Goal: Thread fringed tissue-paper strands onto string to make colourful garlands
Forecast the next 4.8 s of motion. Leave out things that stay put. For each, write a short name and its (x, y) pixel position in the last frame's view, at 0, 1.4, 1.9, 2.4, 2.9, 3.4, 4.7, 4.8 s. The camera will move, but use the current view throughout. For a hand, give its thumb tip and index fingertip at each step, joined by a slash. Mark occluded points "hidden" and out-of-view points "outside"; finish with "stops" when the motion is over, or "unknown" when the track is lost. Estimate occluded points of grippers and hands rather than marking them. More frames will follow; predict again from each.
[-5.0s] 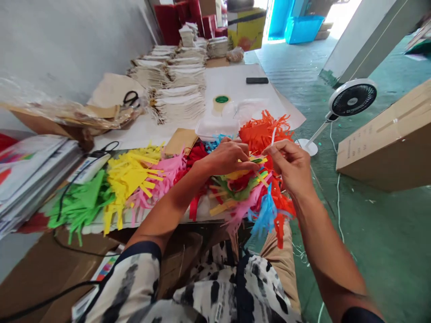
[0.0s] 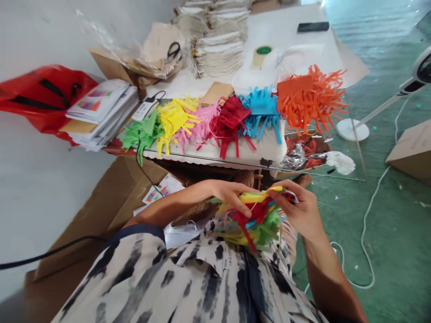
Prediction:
multicoloured tassel garland bundle with white string: (255, 218) (248, 181) (249, 167) (250, 166) (259, 173) stops
left hand: (246, 220)/(257, 211) (259, 156)/(259, 169) (265, 171)/(258, 168) (262, 173)/(259, 170) (255, 170)/(256, 171) (261, 174)/(261, 172) (267, 169)/(272, 163) (268, 167)/(272, 162)

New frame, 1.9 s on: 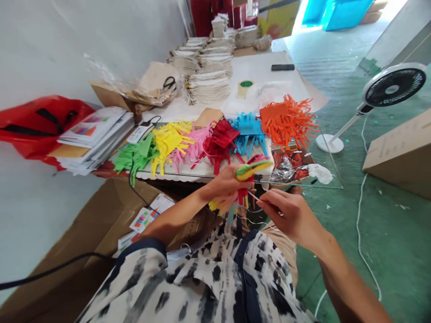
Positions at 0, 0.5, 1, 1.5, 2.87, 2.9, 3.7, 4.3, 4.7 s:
multicoloured tassel garland bundle with white string: (241, 182) (242, 182) (251, 187) (250, 183) (250, 186) (251, 186) (256, 190) (257, 213) (229, 168)
left hand: (256, 185)/(250, 183) (253, 188)/(250, 185) (247, 185)/(248, 186) (253, 188)/(252, 186) (257, 184)/(261, 177) (258, 182)/(261, 176) (252, 188)/(252, 189) (250, 205)/(252, 206) (240, 172)/(241, 172)

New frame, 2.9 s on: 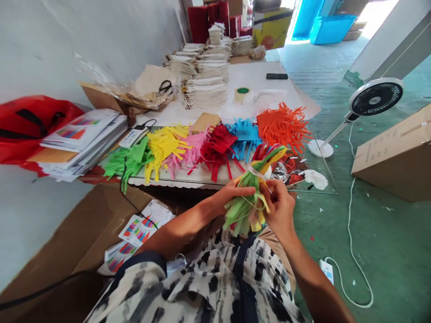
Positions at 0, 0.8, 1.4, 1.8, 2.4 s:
multicoloured tassel garland bundle with white string: (251, 193) (256, 197) (258, 221) (229, 175) (239, 205)
left hand: (259, 190)/(261, 183) (252, 195)/(252, 196) (250, 212)/(252, 214) (239, 178)/(240, 178) (227, 199)/(234, 199)
right hand: (259, 187)/(261, 187) (277, 190)/(277, 195) (296, 193)/(298, 201) (264, 219)/(265, 228) (280, 191)/(273, 196)

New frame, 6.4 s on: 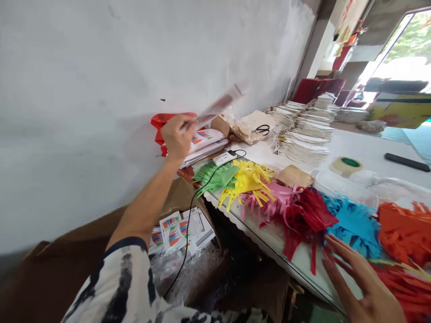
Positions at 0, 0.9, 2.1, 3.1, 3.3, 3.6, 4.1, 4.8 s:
white packaging envelope printed with a garland picture: (214, 109) (368, 230) (359, 266) outside outside outside outside outside
left hand: (195, 124)/(195, 125) (293, 223)/(299, 218) (288, 211)/(264, 181) (354, 300)/(341, 280) (350, 300)/(339, 282) (344, 298)/(334, 280) (351, 295)/(336, 272) (328, 308)/(333, 310)
right hand: (324, 264)/(322, 235) (425, 314)/outside outside outside outside outside outside outside

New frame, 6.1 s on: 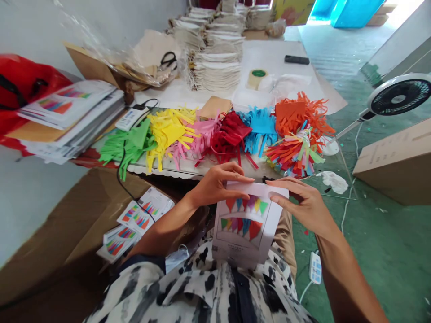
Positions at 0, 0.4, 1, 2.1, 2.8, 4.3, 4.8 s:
white packaging envelope printed with a garland picture: (246, 224) (246, 224) (247, 225) (246, 226) (271, 152) (252, 160) (271, 170)
left hand: (249, 201)/(255, 181) (251, 184)/(249, 184) (251, 183)/(254, 177) (251, 187)/(260, 178) (231, 196)/(244, 173) (225, 137)/(224, 131) (208, 135)/(233, 128)
right hand: (271, 197)/(265, 185) (272, 197)/(263, 182) (271, 186)/(266, 180) (274, 188)/(268, 184) (335, 165)/(337, 156) unknown

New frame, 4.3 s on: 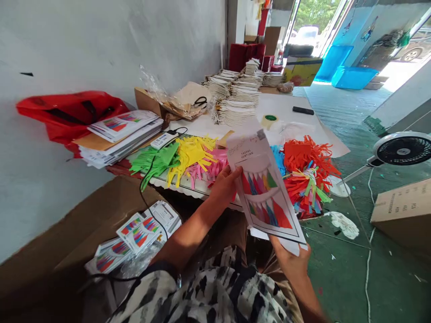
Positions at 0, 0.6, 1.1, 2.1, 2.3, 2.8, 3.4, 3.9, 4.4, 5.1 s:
white packaging envelope printed with a garland picture: (264, 188) (280, 201) (270, 199) (276, 207) (275, 211) (275, 212) (270, 210) (275, 205) (288, 199) (282, 231)
left hand: (243, 166)/(241, 161) (231, 163)/(250, 160) (264, 183)/(262, 179) (284, 211)/(282, 206) (282, 211)/(280, 204) (281, 208)/(278, 203) (277, 215)/(272, 210) (271, 204)/(271, 194) (274, 192)/(271, 183) (291, 217)/(289, 187)

